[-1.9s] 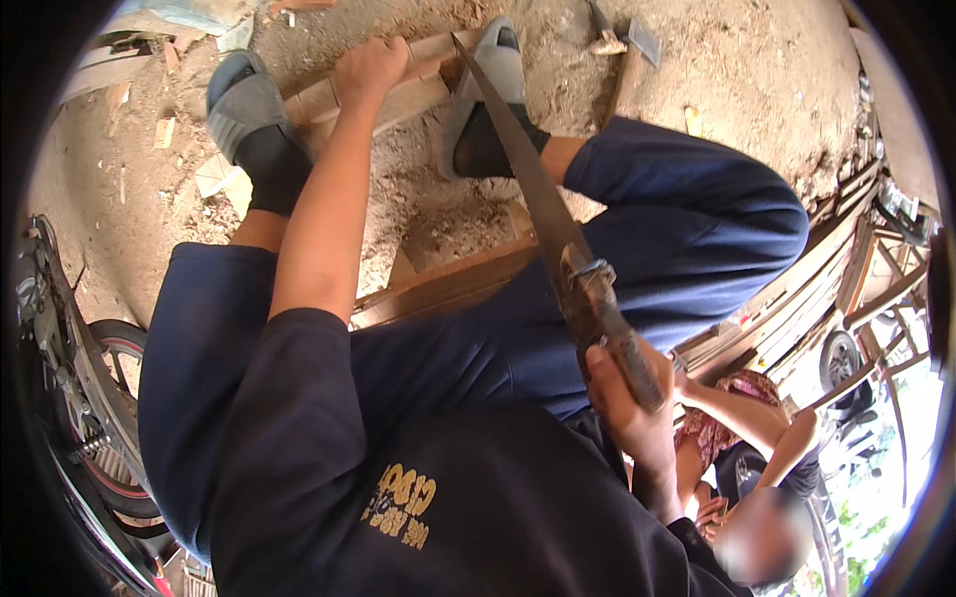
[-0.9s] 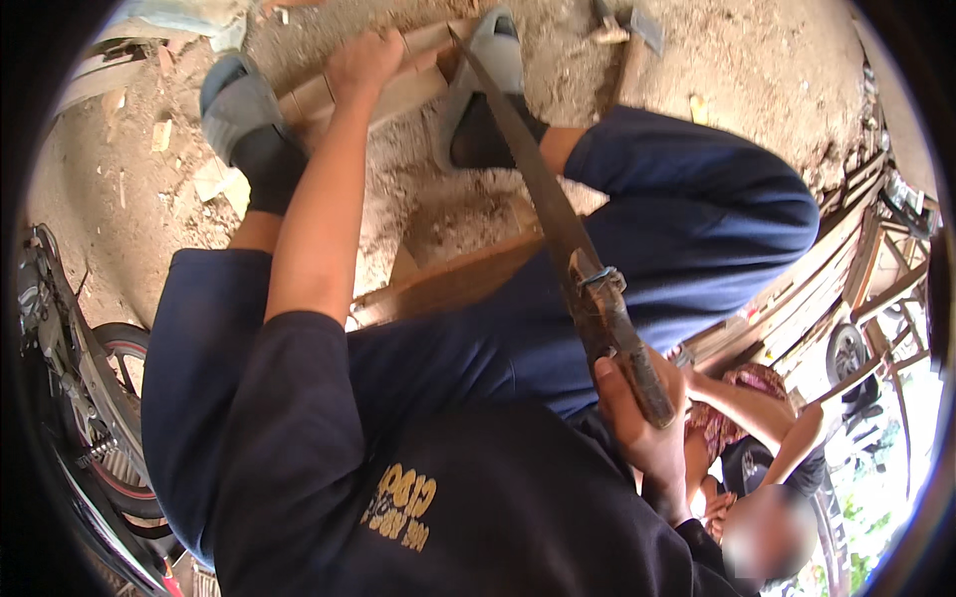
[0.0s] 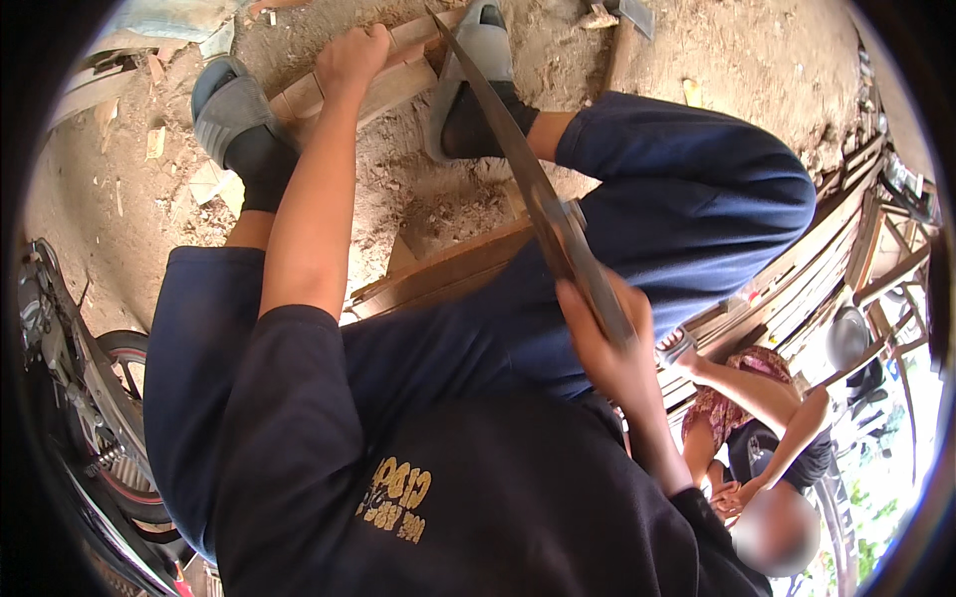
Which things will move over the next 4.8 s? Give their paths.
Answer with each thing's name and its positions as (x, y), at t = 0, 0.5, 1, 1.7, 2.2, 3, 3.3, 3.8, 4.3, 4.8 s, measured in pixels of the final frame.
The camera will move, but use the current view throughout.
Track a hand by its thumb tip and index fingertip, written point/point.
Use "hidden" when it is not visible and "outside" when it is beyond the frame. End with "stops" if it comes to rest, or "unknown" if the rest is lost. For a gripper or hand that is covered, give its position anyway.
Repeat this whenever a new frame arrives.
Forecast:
hand saw with wooden handle: (541, 201) (527, 163) (551, 225) (601, 62) (587, 74) (543, 82) (535, 91) (531, 122) (534, 158) (538, 191)
left hand: (374, 23)/(360, 42) (375, 23)/(363, 42) (368, 27)/(354, 43) (367, 78)/(354, 37) (371, 84)/(358, 45) (374, 59)/(361, 42) (355, 85)/(325, 71) (391, 68)/(364, 38) (421, 57)/(393, 33) (427, 55)/(404, 31)
right hand: (564, 295)/(567, 306) (564, 272)/(571, 288) (579, 330)/(581, 330) (621, 146)/(614, 168) (598, 162)/(599, 181) (576, 161)/(568, 166) (571, 171)/(560, 169) (569, 220)/(573, 233) (565, 254)/(578, 276) (559, 281)/(571, 299)

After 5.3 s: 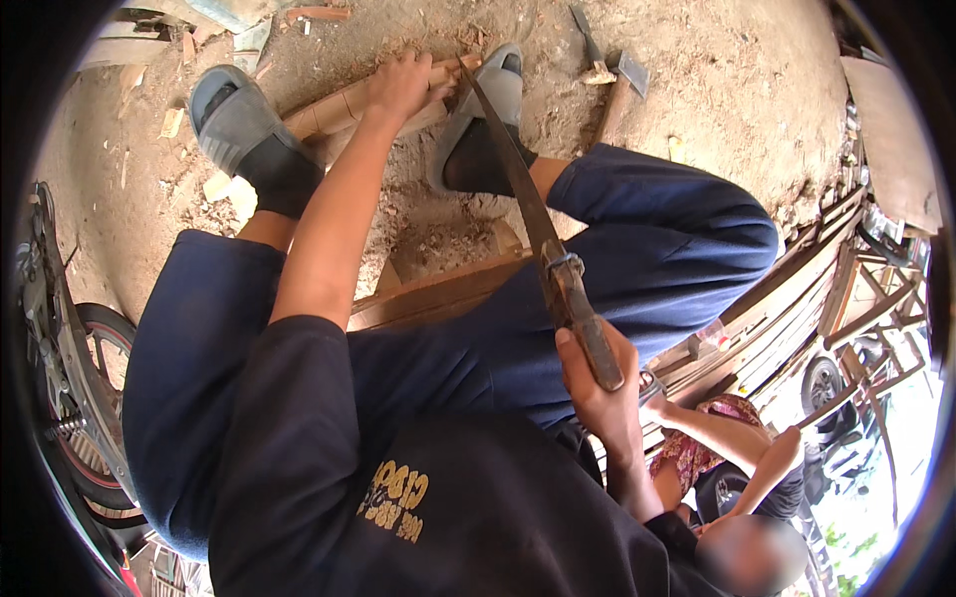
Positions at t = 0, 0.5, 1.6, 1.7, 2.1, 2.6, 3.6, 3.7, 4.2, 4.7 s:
hand saw with wooden handle: (545, 242) (524, 192) (535, 232) (526, 171) (531, 182) (549, 216) (530, 182) (529, 185) (527, 200) (541, 215)
right hand: (554, 322)/(561, 342) (544, 284)/(548, 302) (542, 309)/(542, 312) (534, 271)/(532, 271) (532, 269)/(539, 286) (543, 290)/(545, 302) (535, 268)/(542, 281) (537, 277)/(541, 284) (533, 276)/(538, 288) (547, 285)/(548, 289)

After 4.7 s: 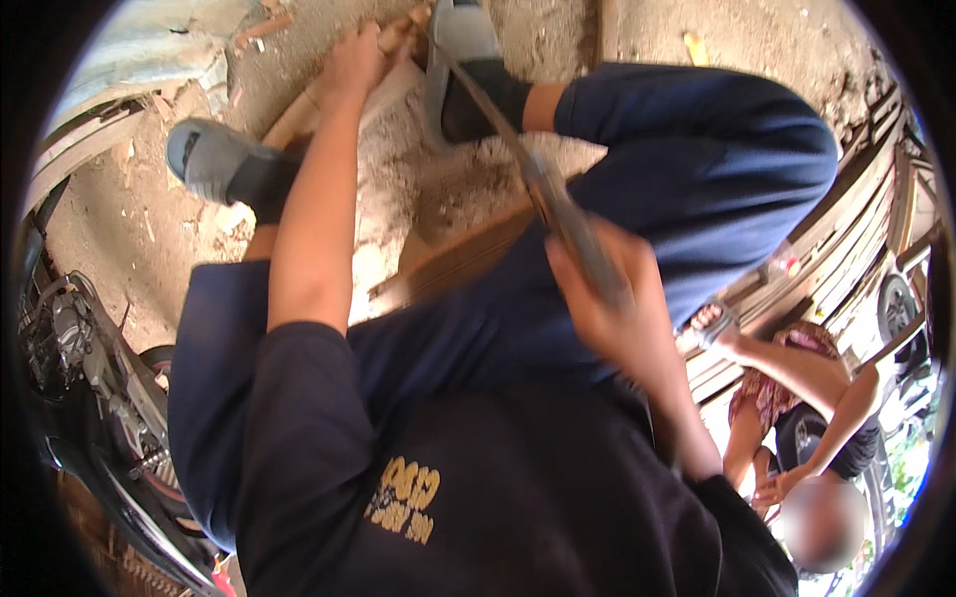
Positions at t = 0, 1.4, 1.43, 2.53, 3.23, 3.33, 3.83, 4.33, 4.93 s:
hand saw with wooden handle: (523, 155) (504, 127) (507, 109) (515, 161) (544, 195) (505, 144) (514, 160) (503, 120) (523, 154)
left hand: (399, 46)/(367, 30) (411, 52)/(377, 37) (420, 53)/(386, 37) (389, 45)/(357, 28) (389, 50)/(356, 33) (394, 57)/(364, 40) (397, 55)/(364, 37) (408, 49)/(376, 30) (388, 56)/(356, 41)
right hand: (549, 236)/(553, 240) (560, 237)/(552, 219) (553, 219)/(544, 200) (548, 256)/(562, 270) (571, 279)/(568, 279) (536, 239)/(552, 257) (549, 261)/(543, 243) (544, 206)/(537, 191) (559, 246)/(569, 257)

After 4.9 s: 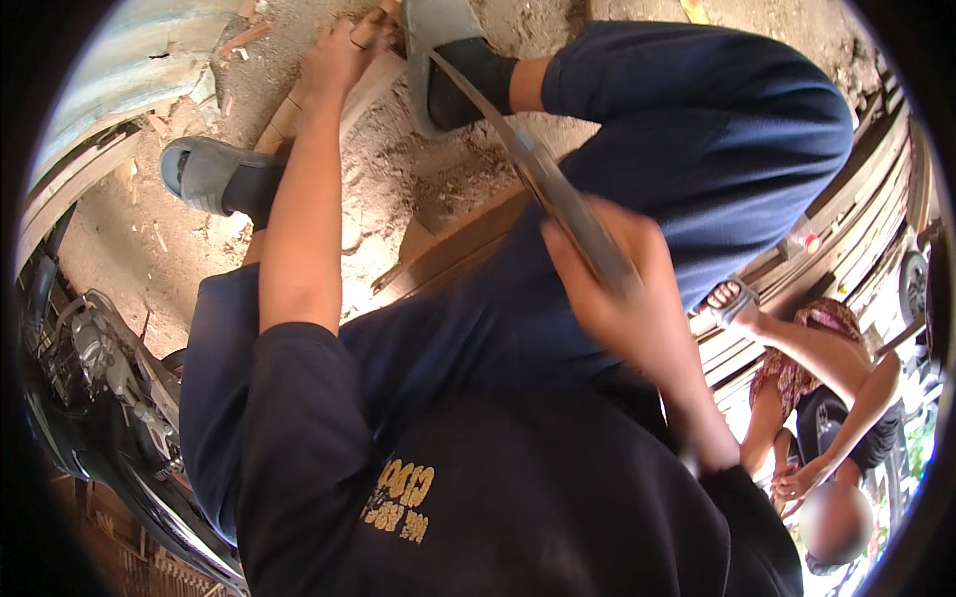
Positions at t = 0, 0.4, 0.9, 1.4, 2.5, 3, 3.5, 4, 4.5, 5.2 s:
hand saw with wooden handle: (511, 137) (493, 82) (488, 139) (667, 58) (470, 54) (486, 59) (510, 101) (497, 120) (503, 173) (492, 176)
notched wooden block with pencil marks: (326, 76) (349, 61) (329, 74) (331, 67) (325, 71) (334, 69) (336, 77) stops
left hand: (386, 44)/(352, 32) (408, 34)/(378, 21) (395, 40)/(356, 21) (394, 40)/(357, 20) (355, 72)/(307, 63) (363, 74)/(314, 72) (409, 41)/(355, 29) (401, 50)/(360, 37) stops
right hand: (553, 234)/(565, 246) (526, 158)/(551, 181) (534, 256)/(535, 243) (724, 218)/(721, 246) (531, 123)/(552, 145) (543, 142)/(561, 161) (570, 194)/(590, 217) (558, 227)/(580, 247) (543, 278)/(568, 299) (534, 285)/(557, 297)

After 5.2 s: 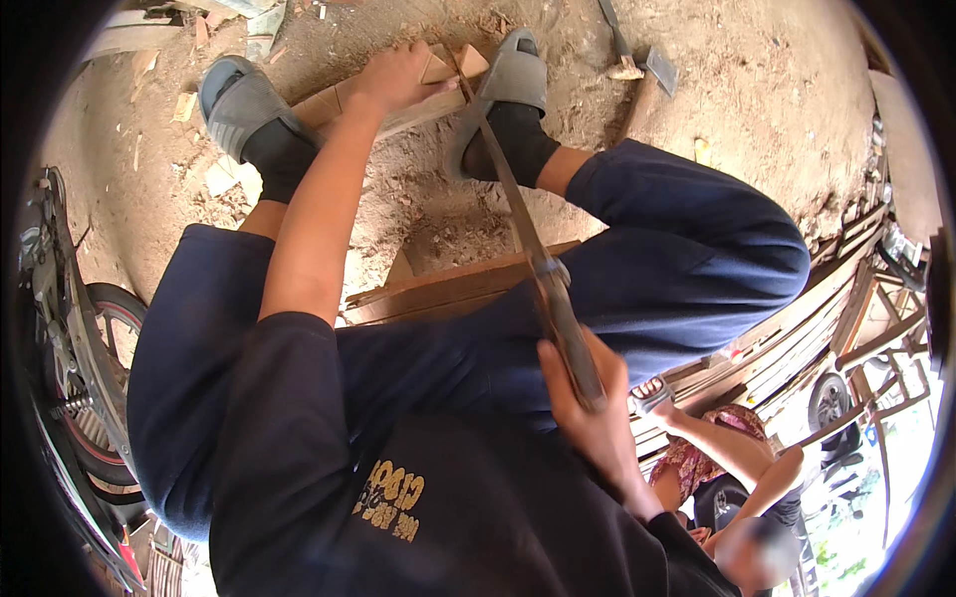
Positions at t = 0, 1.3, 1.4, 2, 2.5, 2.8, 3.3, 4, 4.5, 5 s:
hand saw with wooden handle: (532, 245) (529, 257) (515, 219) (526, 251) (516, 220) (516, 206) (525, 215) (521, 217) (532, 235) (528, 208)
left hand: (454, 86)/(414, 57) (451, 85)/(417, 53) (450, 79)/(414, 49) (437, 83)/(407, 49) (448, 81)/(413, 44) (454, 82)/(415, 50) (451, 83)/(418, 53) (452, 83)/(417, 51) (448, 84)/(416, 48) (435, 74)/(425, 44)
right hand: (543, 342)/(556, 356) (533, 342)/(545, 355) (524, 314)/(537, 328) (532, 331)/(540, 341) (522, 308)/(526, 315) (525, 299)/(526, 303) (544, 304)/(550, 313) (529, 297)/(527, 288) (536, 321)/(545, 331) (539, 299)/(546, 307)

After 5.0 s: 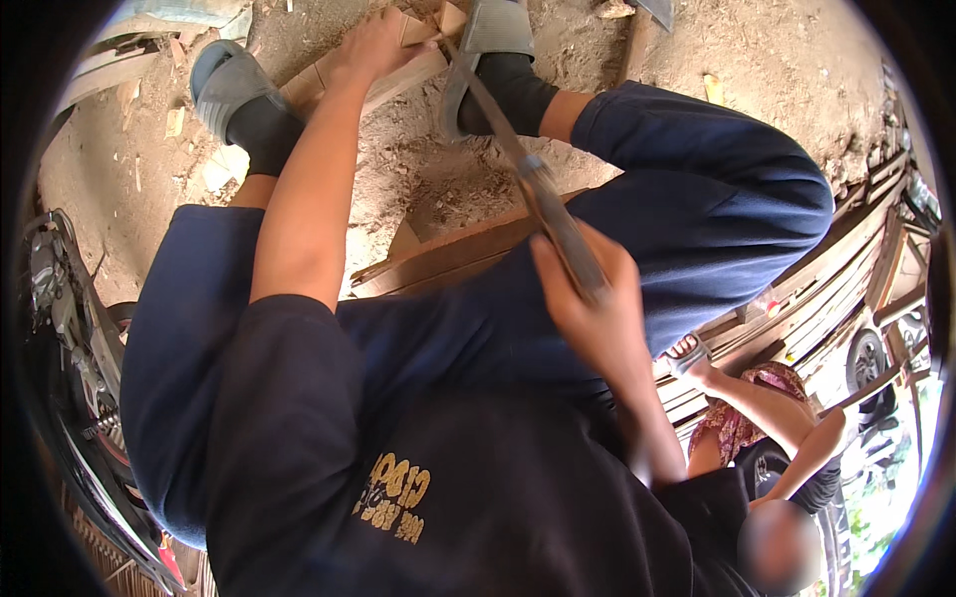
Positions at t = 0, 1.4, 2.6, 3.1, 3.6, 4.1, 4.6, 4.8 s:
hand saw with wooden handle: (517, 154) (470, 198) (495, 124) (535, 176) hidden (702, 19) (713, 26) (713, 26)
notched wooden block with pencil marks: (367, 52) (365, 54) (374, 49) (362, 59) (370, 46) (356, 50) (377, 34) (377, 34)
left hand: (415, 41)/(400, 14) (434, 45)/(396, 18) (432, 45)/(403, 19) (411, 36)/(382, 13) (432, 41)/(395, 25) (422, 22)/(412, 24) outside (230, 33)/(223, 35)
right hand: (541, 251)/(550, 260) (542, 280)/(542, 259) (521, 206)/(530, 216) (580, 288)/(584, 292) unknown

